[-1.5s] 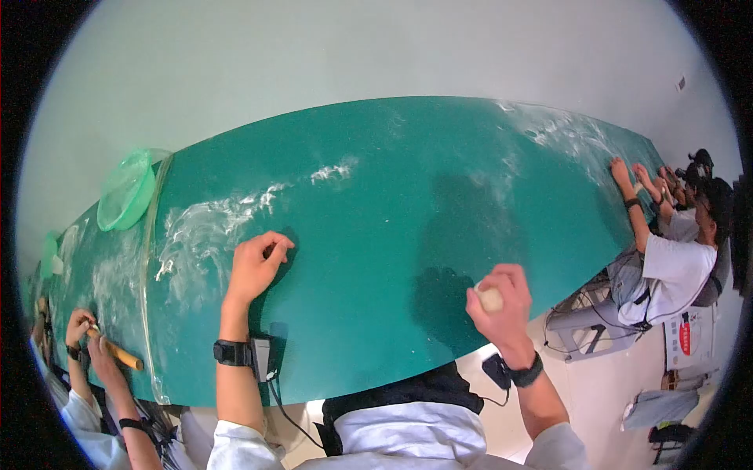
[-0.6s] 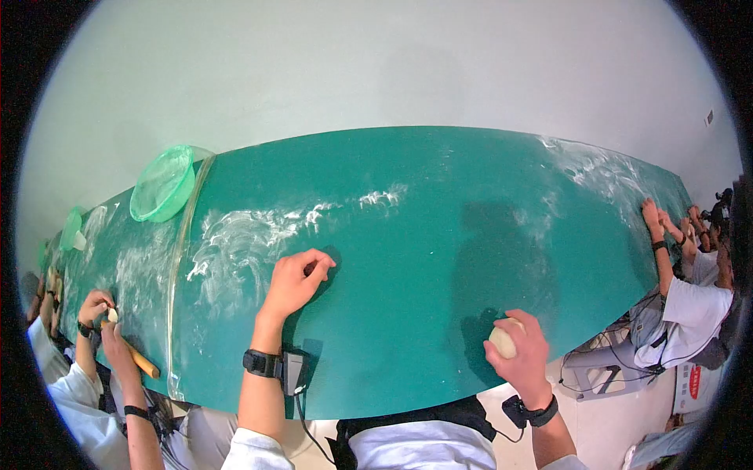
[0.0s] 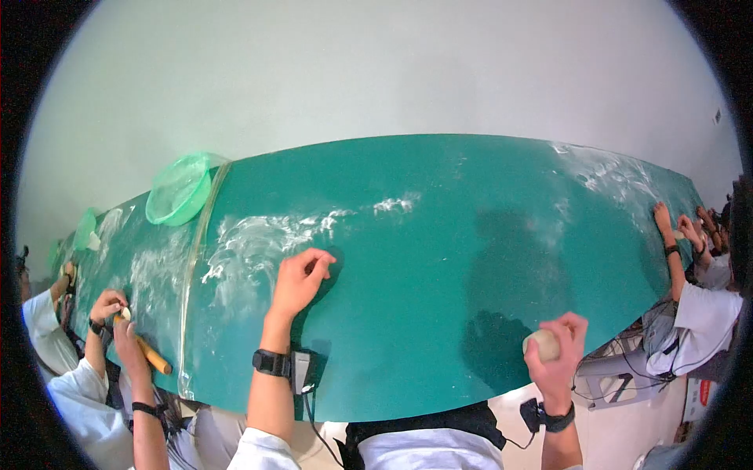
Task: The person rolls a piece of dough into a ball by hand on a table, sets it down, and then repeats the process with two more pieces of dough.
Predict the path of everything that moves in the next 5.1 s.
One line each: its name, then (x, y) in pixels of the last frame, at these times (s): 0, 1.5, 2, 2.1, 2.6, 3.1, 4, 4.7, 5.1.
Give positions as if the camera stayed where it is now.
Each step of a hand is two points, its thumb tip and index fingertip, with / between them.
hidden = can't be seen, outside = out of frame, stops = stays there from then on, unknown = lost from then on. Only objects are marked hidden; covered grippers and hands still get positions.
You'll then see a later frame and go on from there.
pale dough ball: (541, 345) (527, 364) (538, 356) (545, 352) (562, 361) (544, 362) (562, 347) (545, 346) (547, 345)
right hand: (532, 342)/(543, 332) (514, 357)/(528, 344) (530, 354)/(541, 342) (532, 356)/(541, 339) (550, 351)/(563, 348) (535, 359)/(545, 349) (543, 341)/(555, 333) (541, 340)/(552, 330) (535, 348)/(548, 335)

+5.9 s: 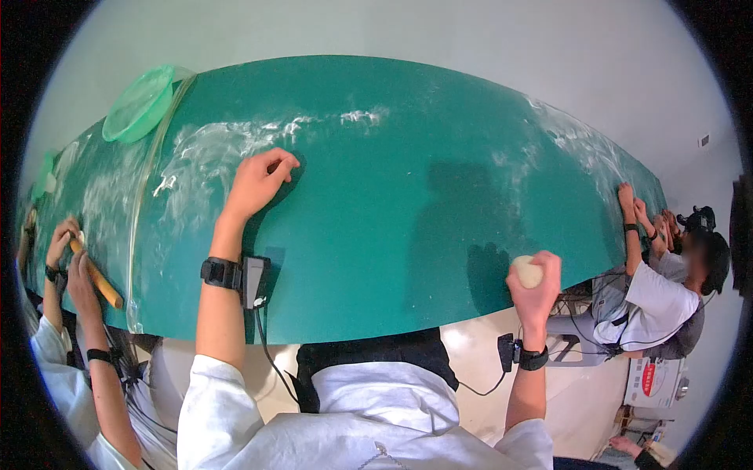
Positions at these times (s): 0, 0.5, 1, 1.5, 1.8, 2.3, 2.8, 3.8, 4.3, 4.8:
pale dough ball: (527, 271) (515, 284) (514, 280) (534, 267) (525, 272) (514, 288) (502, 286) (496, 232) (491, 275) (515, 283)
left hand: (291, 159)/(292, 163) (290, 161)/(292, 165) (291, 164)/(293, 169) (291, 161)/(292, 166) (290, 159)/(290, 166) (290, 162)/(291, 167) (292, 160)/(293, 166) (256, 146)/(260, 138) (275, 148)/(283, 145) (279, 150)/(286, 149)
right hand: (508, 274)/(526, 257) (511, 267)/(533, 249) (509, 281)/(524, 259) (523, 265)/(547, 248) (505, 278)/(521, 254) (528, 269)/(544, 258) (492, 284)/(503, 271) (466, 315)/(491, 276) (478, 277)/(491, 257) (503, 281)/(521, 270)

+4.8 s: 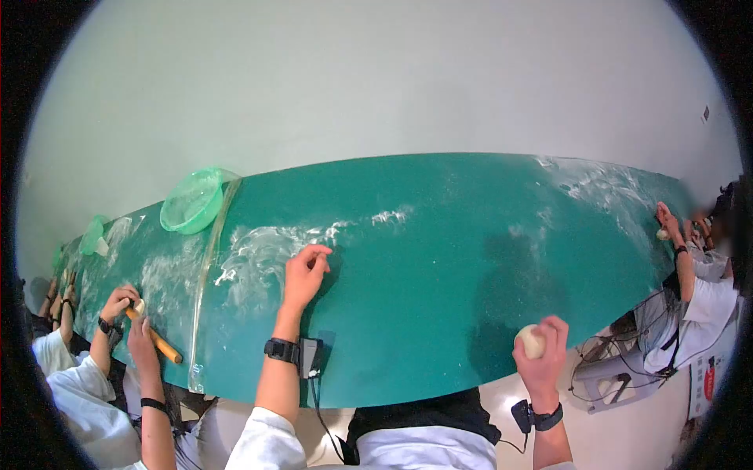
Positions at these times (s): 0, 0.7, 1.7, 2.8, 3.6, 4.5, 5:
pale dough ball: (531, 342) (540, 333) (533, 339) (539, 335) (533, 330) (534, 342) (544, 335)
right hand: (521, 341)/(534, 329) (527, 333)/(541, 319) (522, 341)/(531, 323) (524, 341)/(534, 323) (528, 330)/(538, 313) (521, 338)/(527, 333) (533, 326)/(542, 321)

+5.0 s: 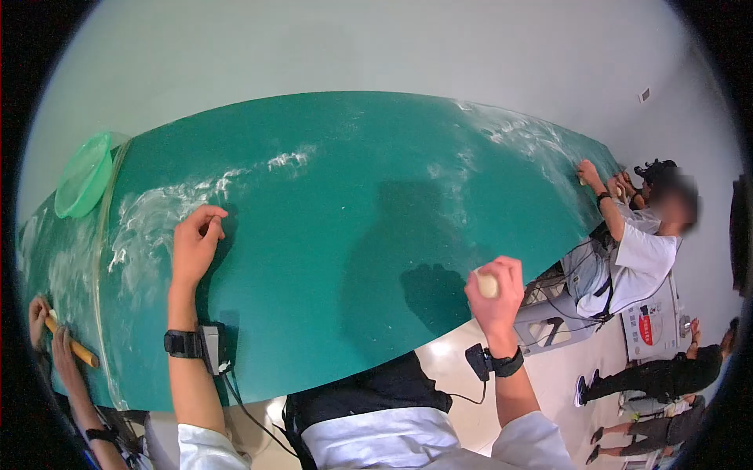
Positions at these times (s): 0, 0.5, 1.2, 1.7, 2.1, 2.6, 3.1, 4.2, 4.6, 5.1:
pale dough ball: (487, 284) (471, 285) (470, 285) (476, 282) (464, 281) (474, 282) (470, 282) (469, 279) (474, 284) (482, 271)
right hand: (472, 275)/(481, 269) (462, 290)/(466, 271) (460, 293)/(468, 269) (465, 279)/(482, 263) (462, 278)/(475, 261) (469, 281)/(474, 273) (458, 283)/(469, 267) (460, 283)/(467, 265) (462, 288)/(471, 266) (467, 276)/(478, 253)

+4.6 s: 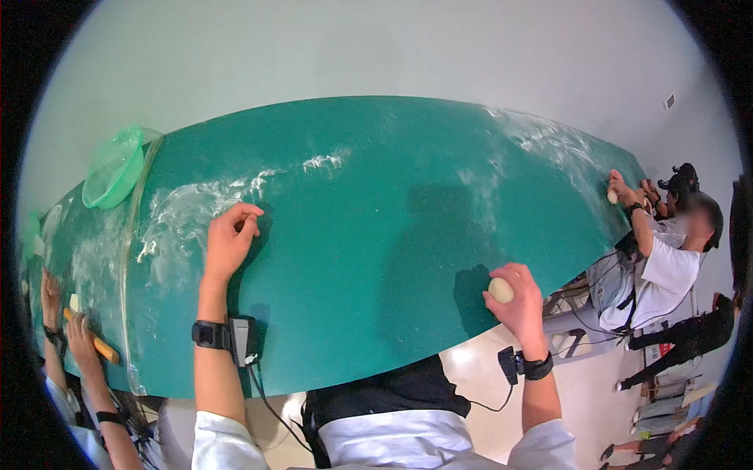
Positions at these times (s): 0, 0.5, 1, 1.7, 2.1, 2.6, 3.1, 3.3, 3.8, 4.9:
pale dough ball: (501, 290) (509, 278) (496, 292) (504, 289) (505, 289) (498, 291) (505, 288) (504, 291) (503, 292) (508, 285)

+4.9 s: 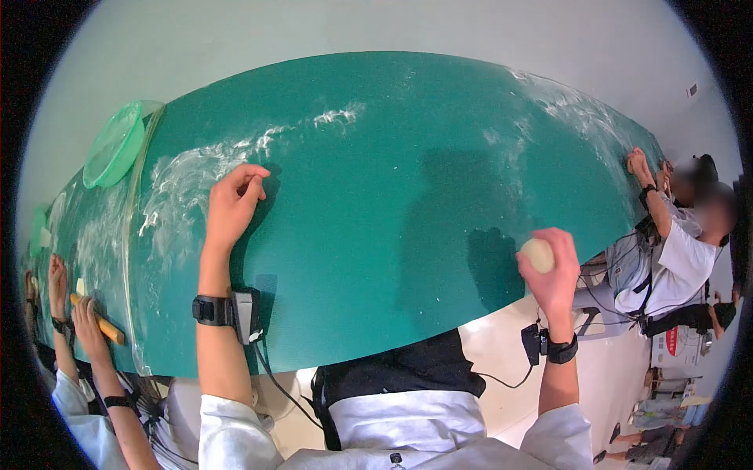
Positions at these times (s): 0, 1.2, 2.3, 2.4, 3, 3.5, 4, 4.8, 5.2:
right hand: (521, 261)/(532, 237) (520, 267)/(530, 243) (522, 262)/(533, 241) (525, 255)/(539, 234) (523, 260)/(539, 233) (520, 263)/(532, 237) (525, 261)/(540, 240) (527, 255)/(549, 233) (519, 261)/(535, 240)

